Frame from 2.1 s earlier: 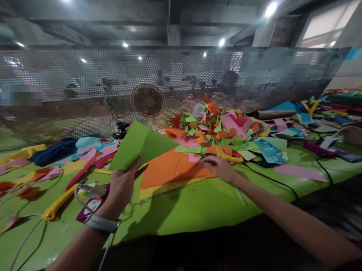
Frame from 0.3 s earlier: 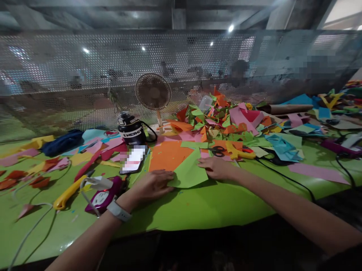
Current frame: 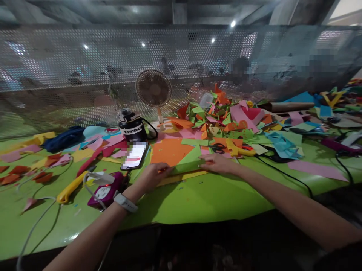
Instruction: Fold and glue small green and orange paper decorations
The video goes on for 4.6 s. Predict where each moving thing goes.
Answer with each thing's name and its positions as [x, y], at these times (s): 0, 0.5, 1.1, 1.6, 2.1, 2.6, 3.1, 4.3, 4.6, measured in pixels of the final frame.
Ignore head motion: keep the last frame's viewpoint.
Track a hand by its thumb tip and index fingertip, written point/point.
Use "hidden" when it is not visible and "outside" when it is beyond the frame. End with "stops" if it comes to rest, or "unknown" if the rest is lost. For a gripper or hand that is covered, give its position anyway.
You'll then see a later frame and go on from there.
left hand: [174, 169]/[171, 175] [174, 162]/[172, 166] [175, 162]/[172, 163] [170, 158]/[167, 155] [194, 186]/[191, 166] stops
right hand: [199, 168]/[200, 168] [195, 159]/[202, 163] [198, 158]/[205, 163] [198, 160]/[204, 163] [198, 159]/[205, 163] [200, 160]/[206, 163] [192, 175]/[191, 160] [195, 184]/[194, 164] [201, 163]/[201, 162]

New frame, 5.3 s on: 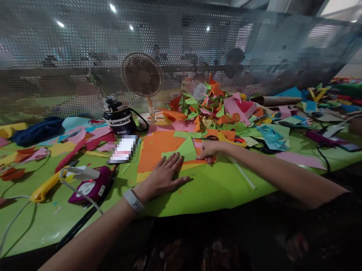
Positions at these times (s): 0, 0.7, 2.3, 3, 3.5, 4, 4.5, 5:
red and black utility knife: hidden hidden hidden hidden hidden [239, 138] [238, 127] [211, 137]
left hand: [188, 180]/[184, 158] [173, 183]/[171, 161] [164, 168]/[147, 176] [188, 171]/[185, 154] [184, 175]/[185, 154] [184, 178]/[186, 156] [185, 177]/[185, 157] [187, 177]/[187, 156]
right hand: [194, 164]/[204, 160] [186, 165]/[197, 162] [195, 160]/[204, 161] [213, 141]/[210, 140] [209, 141]/[206, 140] [240, 140]/[235, 138] [247, 128]/[246, 123] [212, 141]/[216, 143]

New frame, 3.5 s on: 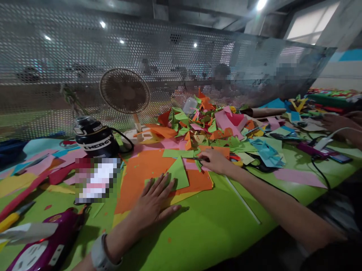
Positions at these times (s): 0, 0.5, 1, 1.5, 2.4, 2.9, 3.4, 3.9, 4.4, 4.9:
red and black utility knife: hidden [234, 154] [231, 143] [204, 157] [202, 182] [200, 184] [197, 184] [197, 183] [194, 185] [193, 189]
right hand: [203, 161]/[199, 159] [235, 157]/[230, 154] [241, 144]/[239, 138] [206, 163]/[211, 164] [211, 184]/[205, 177] [212, 185]/[205, 180] [209, 186]/[202, 179] [208, 185]/[201, 178] [205, 188]/[199, 181] [203, 190]/[196, 184]

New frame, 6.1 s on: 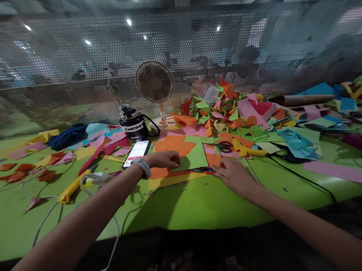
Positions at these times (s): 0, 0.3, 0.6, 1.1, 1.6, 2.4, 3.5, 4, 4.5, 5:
green paper sheet: [195, 158] [194, 158] [194, 157] [194, 158] [194, 158] [194, 160] [193, 161] [193, 151] [188, 152] [189, 162]
red and black utility knife: [206, 170] [203, 170] [201, 170] [200, 171] [196, 172] [250, 140] [255, 146] stops
right hand: [216, 173]/[210, 167] [214, 173]/[208, 167] [211, 172]/[207, 167] [208, 173]/[204, 167] [204, 174]/[198, 168] [257, 143]/[253, 140] [193, 156]/[192, 152] [199, 143]/[199, 146] [197, 154]/[194, 148] [197, 168]/[194, 170]

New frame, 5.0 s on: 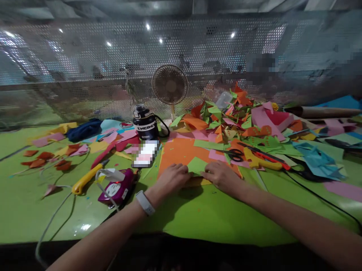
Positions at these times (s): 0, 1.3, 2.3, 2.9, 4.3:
left hand: [189, 178]/[190, 177] [213, 199]/[203, 170] [216, 201]/[202, 172] [213, 198]/[203, 173] [216, 199]/[203, 172]
right hand: [205, 174]/[201, 175] [205, 173]/[205, 175] [222, 170]/[222, 172] [204, 187]/[202, 171] [201, 190]/[198, 170]

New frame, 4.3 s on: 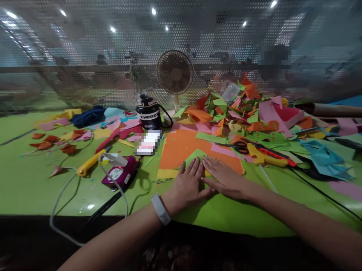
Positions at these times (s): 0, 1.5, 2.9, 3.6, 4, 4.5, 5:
left hand: [216, 190]/[204, 164] [196, 193]/[188, 165] [194, 166]/[196, 164] [194, 169]/[195, 169] [194, 160]/[193, 164] [213, 187]/[207, 161] [213, 185]/[206, 160]
right hand: [202, 181]/[200, 162] [197, 173]/[209, 172] [210, 164]/[216, 164] [208, 168]/[208, 167] [209, 164]/[210, 166] stops

